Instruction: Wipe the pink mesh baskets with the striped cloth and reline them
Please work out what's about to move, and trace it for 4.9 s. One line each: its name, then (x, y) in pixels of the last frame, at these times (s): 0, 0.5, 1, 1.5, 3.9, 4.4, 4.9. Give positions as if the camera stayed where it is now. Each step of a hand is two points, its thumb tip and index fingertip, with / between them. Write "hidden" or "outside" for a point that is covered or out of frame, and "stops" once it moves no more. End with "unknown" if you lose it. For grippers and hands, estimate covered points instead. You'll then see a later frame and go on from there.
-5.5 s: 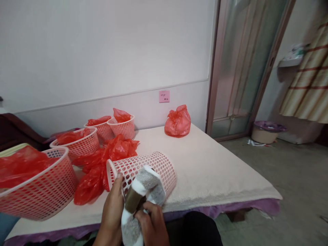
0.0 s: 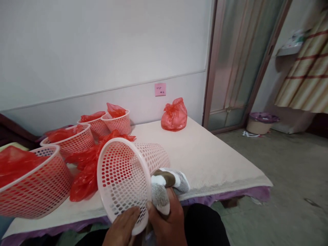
pink mesh basket: (132, 179) (131, 178) (133, 174) (136, 164) (131, 165) (123, 179) (131, 166)
striped cloth: (167, 187) (178, 176) (176, 176) (148, 204) (158, 201) (173, 182) (176, 158)
left hand: (134, 230)/(141, 211) (125, 212)/(126, 203) (119, 189)/(118, 184) (132, 179)/(130, 175) (138, 180)/(139, 171) (128, 231)/(142, 207) (126, 195)/(126, 188)
right hand: (151, 201)/(156, 182) (171, 182)/(171, 172) (166, 190)/(166, 177) (137, 227)/(137, 204) (143, 220)/(144, 201) (158, 197)/(159, 187) (166, 173)/(166, 160)

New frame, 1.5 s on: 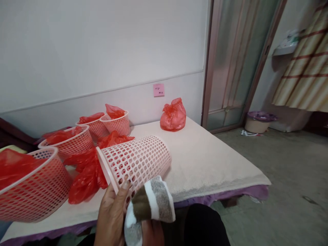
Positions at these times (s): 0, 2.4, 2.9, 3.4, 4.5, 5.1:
pink mesh basket: (135, 165) (130, 166) (122, 180) (130, 167) (123, 152) (129, 170)
striped cloth: (148, 205) (157, 202) (171, 182) (174, 158) (141, 191) (167, 174)
left hand: (130, 180)/(129, 176) (137, 181)/(138, 172) (128, 232)/(141, 208) (125, 196)/(125, 189) (109, 163)/(113, 158) (144, 205)/(144, 183)
right hand: (137, 228)/(136, 205) (143, 221)/(143, 201) (157, 198)/(158, 188) (165, 173)/(165, 160) (126, 213)/(132, 192) (155, 182)/(157, 173)

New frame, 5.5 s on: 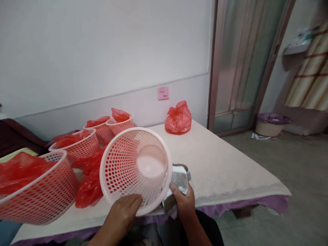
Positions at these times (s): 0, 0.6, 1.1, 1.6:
pink mesh basket: (137, 169) (143, 157) (138, 163) (131, 160)
striped cloth: (178, 182) (148, 197) (169, 183) (156, 194)
left hand: (130, 206)/(143, 197) (130, 169)/(131, 166) (115, 172)/(118, 166) (119, 165)/(121, 161)
right hand: (168, 183)/(169, 175) (144, 214)/(141, 198) (161, 188)/(163, 180) (142, 209)/(150, 190)

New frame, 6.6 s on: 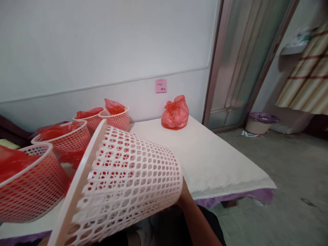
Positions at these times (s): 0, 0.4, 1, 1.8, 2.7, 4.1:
pink mesh basket: hidden hidden (125, 170) (140, 161) (135, 157) (142, 156)
striped cloth: hidden (170, 182) (169, 182) (174, 168) (172, 173) (162, 176)
right hand: (167, 172)/(165, 168) (168, 179)/(166, 172) (170, 175)/(170, 172) (175, 165)/(177, 160) (180, 161)/(191, 157) (162, 165)/(165, 164)

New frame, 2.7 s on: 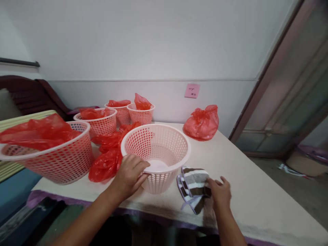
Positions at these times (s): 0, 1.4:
pink mesh basket: (156, 156) (163, 157)
striped cloth: (194, 187) (183, 186)
left hand: (147, 172)/(149, 167) (90, 174)/(92, 176)
right hand: (207, 177)/(219, 177) (186, 175)/(187, 174)

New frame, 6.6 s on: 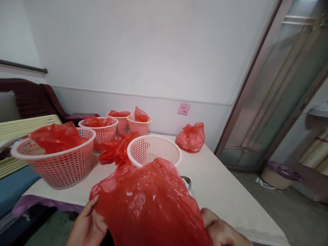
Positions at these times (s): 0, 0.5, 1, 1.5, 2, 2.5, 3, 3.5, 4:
red plastic bag: hidden (107, 163) (131, 128) (113, 111) (139, 120) (152, 150) (154, 155) (153, 155) (150, 154)

